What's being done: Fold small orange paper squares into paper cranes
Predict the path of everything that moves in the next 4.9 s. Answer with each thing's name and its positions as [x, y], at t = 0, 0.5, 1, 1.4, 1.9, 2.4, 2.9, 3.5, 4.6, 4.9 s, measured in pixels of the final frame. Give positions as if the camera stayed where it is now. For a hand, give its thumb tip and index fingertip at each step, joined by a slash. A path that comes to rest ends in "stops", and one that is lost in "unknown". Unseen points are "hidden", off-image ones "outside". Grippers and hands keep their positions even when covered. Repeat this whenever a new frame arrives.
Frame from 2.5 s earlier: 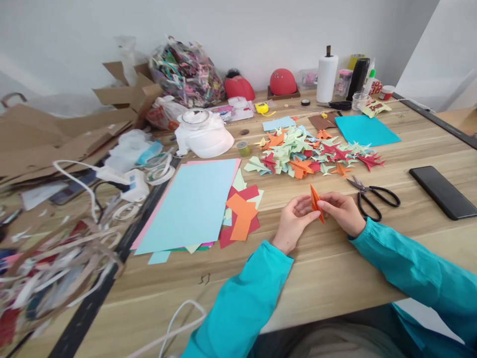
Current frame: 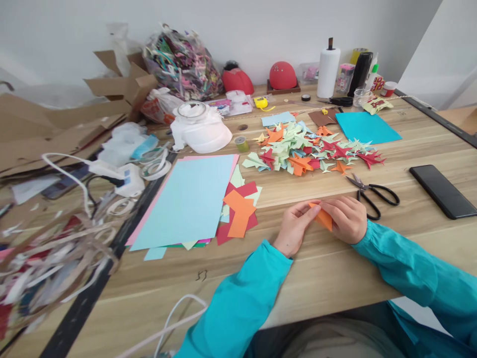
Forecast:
small folded orange paper: [323, 217] [312, 209] [309, 211] [309, 215] [309, 217] [311, 209] [313, 211] [315, 213] [317, 212] [318, 210]
left hand: [320, 207]/[322, 202] [312, 204]/[312, 199] [312, 205]/[313, 201] [310, 204]/[312, 203] [311, 203]/[310, 200] [317, 209]/[314, 205] [318, 210]/[316, 205] [320, 212]/[318, 212] [324, 213]/[320, 212] [325, 215]/[322, 214]
right hand: [321, 214]/[316, 209] [330, 202]/[321, 193] [319, 209]/[316, 206] [314, 210]/[314, 210] [314, 213]/[316, 214] [317, 208]/[315, 207] [319, 206]/[318, 205] [318, 209]/[319, 209] [319, 202]/[322, 207] [320, 199]/[322, 203]

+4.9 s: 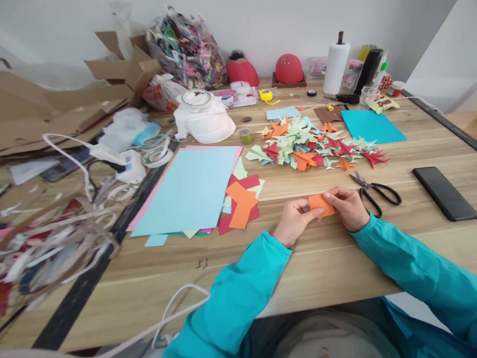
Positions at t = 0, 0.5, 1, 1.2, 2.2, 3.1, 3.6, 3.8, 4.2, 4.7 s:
small folded orange paper: [321, 205] [317, 199] [318, 197] [320, 196] [318, 204] [317, 214] [315, 211] [314, 207] stops
left hand: [328, 210]/[324, 210] [319, 200]/[319, 197] [318, 201]/[316, 197] [316, 201]/[315, 198] [318, 204]/[311, 191] [318, 203]/[320, 205] [316, 201]/[316, 200] [314, 199]/[315, 200] [316, 201]/[316, 202] [314, 202]/[312, 199]
right hand: [324, 194]/[325, 199] [321, 198]/[321, 200] [323, 193]/[324, 199] [325, 192]/[324, 198] [320, 203]/[321, 201] [318, 206]/[316, 208] [320, 203]/[319, 204] [316, 206]/[321, 210] [316, 206]/[318, 210] [319, 203]/[317, 203]

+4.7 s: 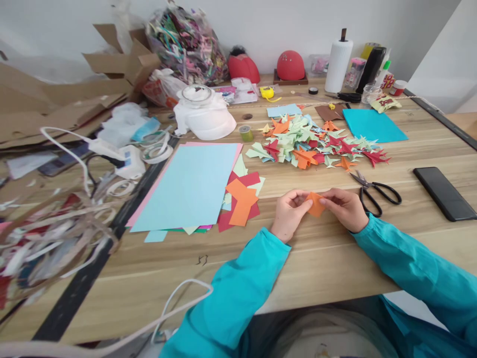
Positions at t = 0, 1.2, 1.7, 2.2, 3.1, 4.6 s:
small folded orange paper: [316, 204] [316, 214] [315, 214] [313, 212] [313, 192] [322, 194]
right hand: [320, 201]/[318, 201] [319, 206]/[317, 209] [318, 205]/[323, 211] [318, 205]/[319, 206] [319, 199]/[321, 207] [324, 192]/[326, 203]

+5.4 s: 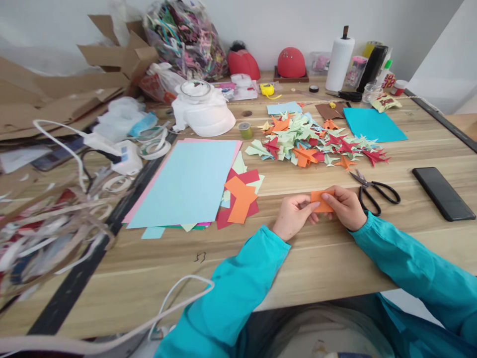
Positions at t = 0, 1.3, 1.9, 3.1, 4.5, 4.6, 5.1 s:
small folded orange paper: [322, 201] [321, 203] [320, 193] [316, 191] [319, 191] stops
left hand: [326, 203]/[319, 213] [324, 201]/[320, 210] [312, 193]/[305, 174] [321, 203]/[313, 187] [314, 199]/[315, 190] [315, 200]/[315, 189] [315, 199]/[316, 193]
right hand: [323, 196]/[321, 200] [326, 192]/[322, 203] [323, 193]/[321, 193] [328, 190]/[323, 184] [321, 200]/[321, 196] [322, 200]/[321, 196] [319, 205]/[320, 198]

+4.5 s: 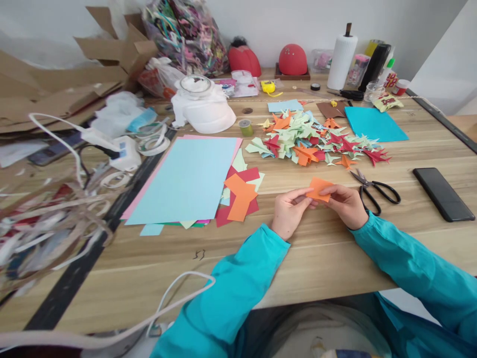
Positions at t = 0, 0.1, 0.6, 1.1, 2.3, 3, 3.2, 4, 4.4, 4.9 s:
left hand: [315, 198]/[316, 189] [315, 199]/[315, 187] [316, 198]/[317, 192] [310, 192]/[316, 192] [319, 197]/[318, 199] [323, 201]/[323, 201] [326, 203]/[323, 204] [332, 213]/[329, 211] [329, 204]/[327, 207] [333, 208]/[329, 216]
right hand: [322, 199]/[321, 195] [322, 199]/[322, 195] [319, 204]/[321, 197] [321, 197]/[321, 197] [325, 191]/[327, 190] [326, 189]/[331, 187] [326, 190]/[327, 187] [328, 185]/[331, 186] [325, 191]/[328, 192] [323, 194]/[327, 193]

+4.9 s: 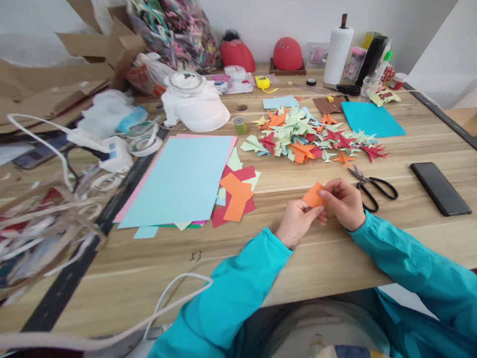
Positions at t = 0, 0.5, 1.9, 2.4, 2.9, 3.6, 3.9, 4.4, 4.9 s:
right hand: [319, 192]/[324, 191] [324, 186]/[330, 186] [320, 191]/[326, 200] [318, 194]/[325, 205] [325, 184]/[331, 199] [323, 185]/[331, 200] [316, 198]/[323, 203] [320, 190]/[323, 206] [316, 197]/[320, 207]

